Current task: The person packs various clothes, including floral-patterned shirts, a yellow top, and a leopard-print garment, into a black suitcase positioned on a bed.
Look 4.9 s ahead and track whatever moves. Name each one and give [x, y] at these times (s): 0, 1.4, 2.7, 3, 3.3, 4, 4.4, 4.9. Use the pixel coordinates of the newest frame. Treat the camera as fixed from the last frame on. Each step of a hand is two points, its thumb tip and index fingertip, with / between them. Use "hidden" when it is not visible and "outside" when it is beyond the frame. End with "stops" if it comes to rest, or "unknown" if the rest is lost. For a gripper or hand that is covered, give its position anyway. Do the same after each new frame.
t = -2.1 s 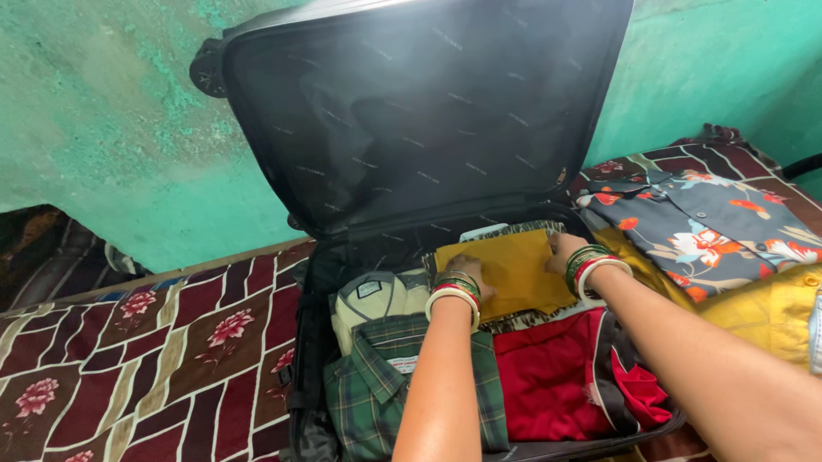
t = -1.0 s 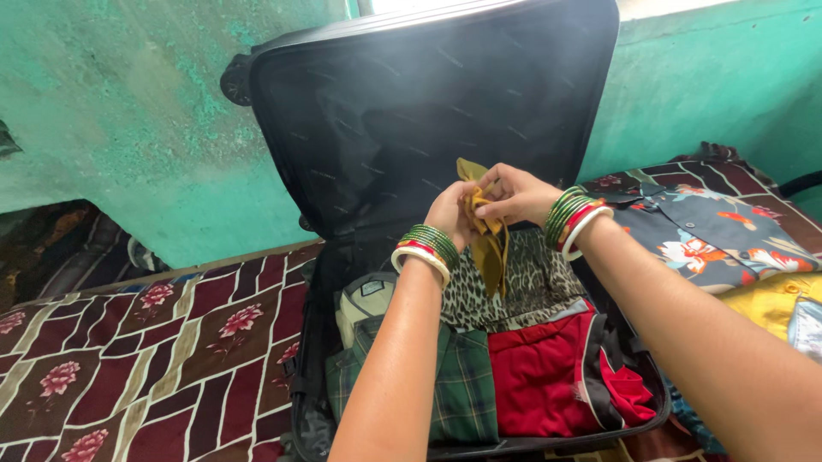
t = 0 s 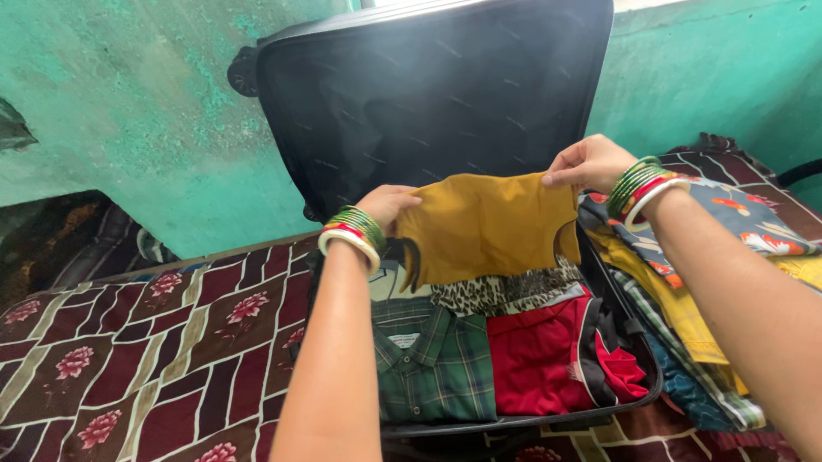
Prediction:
mustard yellow top: [488, 226] [480, 290] [481, 302] stops
left hand: [418, 197]/[429, 196] [413, 335]/[397, 331] [402, 279]/[402, 271] [410, 280]/[403, 268] [404, 277]/[401, 264] [400, 283]/[388, 274] [403, 277]/[390, 270] [407, 280]/[400, 274]
right hand: [546, 182]/[551, 186] [581, 296]/[560, 297] [517, 257]/[502, 232] [518, 259]/[511, 240] [518, 259]/[518, 242] [525, 255]/[523, 246] [517, 246]/[519, 237] [513, 251]/[513, 240]

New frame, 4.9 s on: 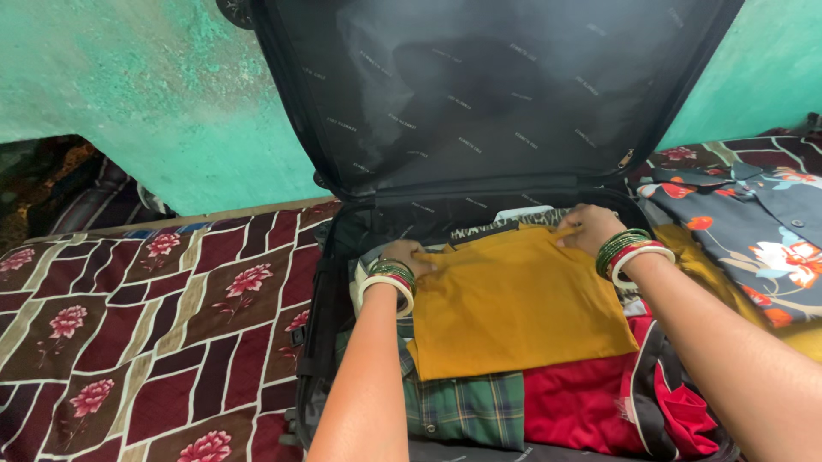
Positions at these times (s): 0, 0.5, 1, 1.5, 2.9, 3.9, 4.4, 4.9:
mustard yellow top: [515, 302] [509, 273] [516, 234] [512, 191] [534, 281] [513, 286] [512, 283] [508, 280]
left hand: [435, 269]/[426, 261] [419, 233]/[414, 231] [413, 213]/[417, 205] [405, 169]/[401, 154] [474, 259]/[461, 237] [469, 263]/[425, 236] [428, 254]/[401, 256] [424, 252]/[412, 257]
right hand: [560, 244]/[561, 230] [578, 213]/[580, 206] [618, 188]/[602, 178] [620, 150]/[619, 139] [592, 236]/[582, 216] [548, 248]/[552, 216] [573, 241]/[595, 219] [571, 233]/[594, 219]

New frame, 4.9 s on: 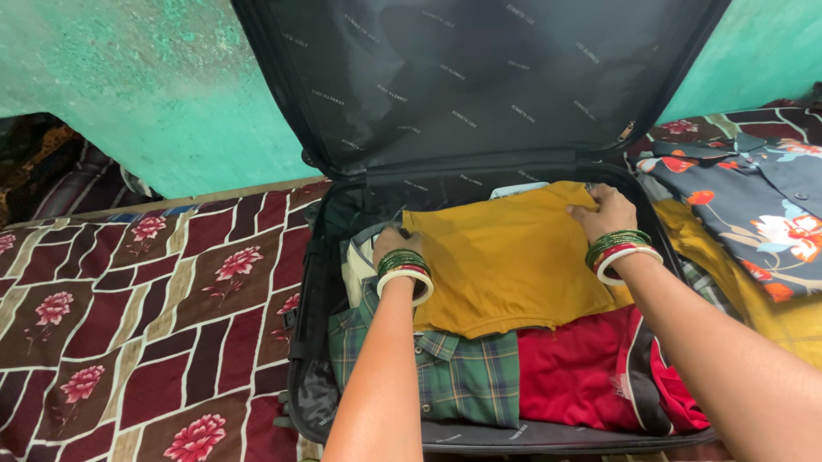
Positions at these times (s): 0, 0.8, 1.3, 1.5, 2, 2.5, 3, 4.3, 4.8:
mustard yellow top: [503, 259] [501, 256] [503, 254] [500, 254] [520, 223] [679, 166] outside outside outside
left hand: [416, 232]/[404, 237] [425, 251]/[409, 234] [439, 273]/[405, 255] [435, 279]/[405, 255] [439, 216]/[420, 197] [568, 178]/[556, 161] [779, 219]/[746, 175] outside/[771, 310] outside
right hand: [569, 209]/[592, 194] [569, 233]/[560, 209] [575, 268]/[553, 232] [579, 267]/[553, 227] [613, 223]/[589, 165] [816, 157]/[766, 82] outside outside outside

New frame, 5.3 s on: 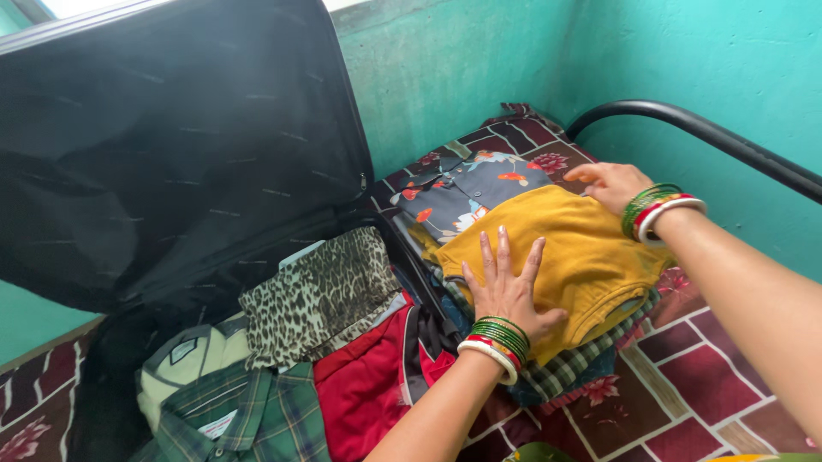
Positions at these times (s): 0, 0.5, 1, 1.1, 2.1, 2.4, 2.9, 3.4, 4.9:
mustard yellow top: [563, 263] [562, 262] [552, 263] [551, 263] [555, 267] [513, 275] stops
leopard-print garment: [321, 298] [321, 298] [321, 298] [321, 298] [321, 298] [321, 298] [326, 302] [335, 296] [370, 292]
left hand: [562, 318]/[539, 238] [569, 332]/[545, 236] [601, 359]/[604, 295] [598, 366]/[603, 300] [483, 275]/[457, 235] [443, 270]/[415, 232] [316, 304]/[286, 288] [265, 314]/[243, 307] [305, 265]/[316, 264]
right hand: [586, 189]/[568, 174] [557, 176]/[558, 169] [587, 228]/[576, 230] [594, 249]/[579, 256] [567, 209]/[564, 181] [468, 203]/[448, 175] [349, 315]/[319, 288] [304, 313]/[289, 278] [378, 263]/[369, 260]

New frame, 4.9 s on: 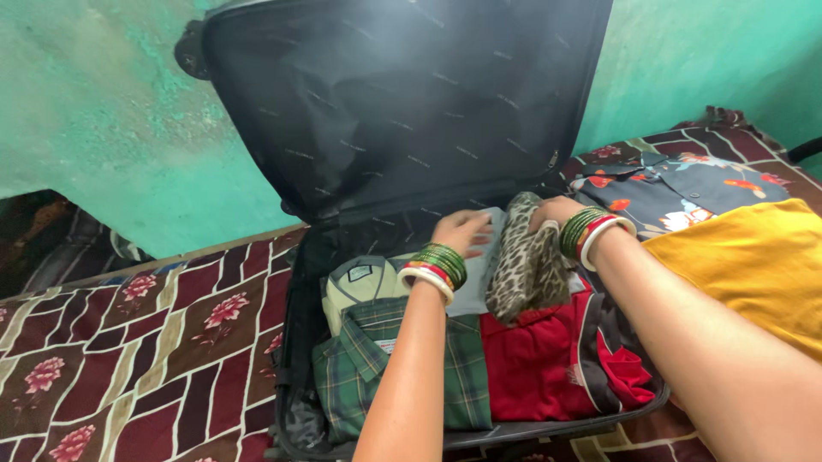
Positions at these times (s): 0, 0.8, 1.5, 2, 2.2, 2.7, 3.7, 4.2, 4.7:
leopard-print garment: [527, 261] [464, 244] [482, 279] [473, 264] [451, 245] [458, 292] [458, 309] stops
left hand: [483, 216]/[486, 218] [413, 236]/[443, 221] [415, 221]/[467, 223] [427, 213]/[463, 223] [366, 215]/[397, 224] [402, 322]/[377, 310] [418, 285]/[387, 267] [449, 304]/[413, 273] [463, 291]/[439, 264]
right hand: [541, 235]/[530, 230] [493, 220]/[470, 194] [468, 266]/[447, 225] [494, 234]/[454, 200] [522, 213]/[493, 174] [522, 294]/[497, 252] [485, 298]/[472, 247] [500, 296]/[468, 268] [494, 295]/[462, 259]

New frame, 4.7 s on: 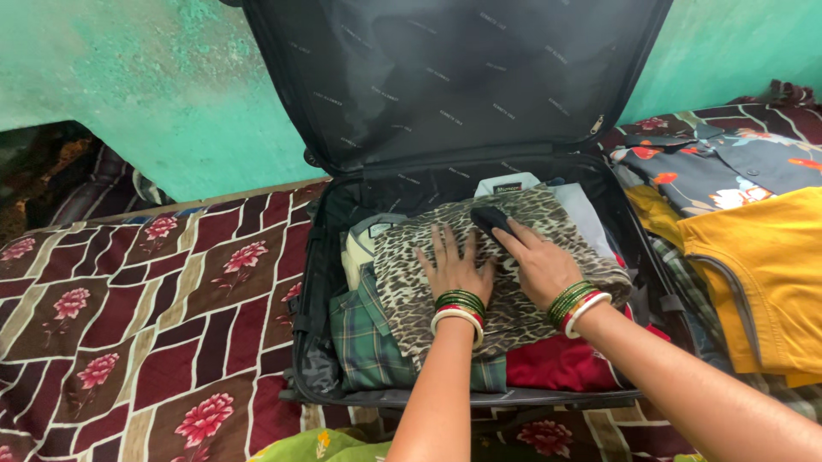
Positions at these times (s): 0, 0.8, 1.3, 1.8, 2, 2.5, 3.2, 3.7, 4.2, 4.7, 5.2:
leopard-print garment: [491, 273] [483, 272] [483, 277] [478, 278] [480, 279] [486, 280] [525, 258] [493, 272] [473, 275] [473, 280] [477, 283]
left hand: [493, 258]/[469, 229] [481, 244]/[446, 222] [486, 236]/[454, 206] [522, 261]/[488, 224] [522, 260]/[487, 224] [517, 256]/[476, 220] [558, 250]/[522, 222] [478, 222]/[488, 233] [404, 239]/[433, 238] [408, 238]/[429, 236] [418, 248]/[435, 244]
right hand: [527, 263]/[497, 224] [509, 272]/[508, 235] [527, 254]/[528, 222] [539, 267]/[547, 229] [553, 259]/[555, 227] [544, 267]/[530, 218] [586, 233]/[570, 175] [497, 252]/[471, 194] [446, 298]/[411, 238] [494, 239]/[502, 222] [480, 258]/[496, 252]

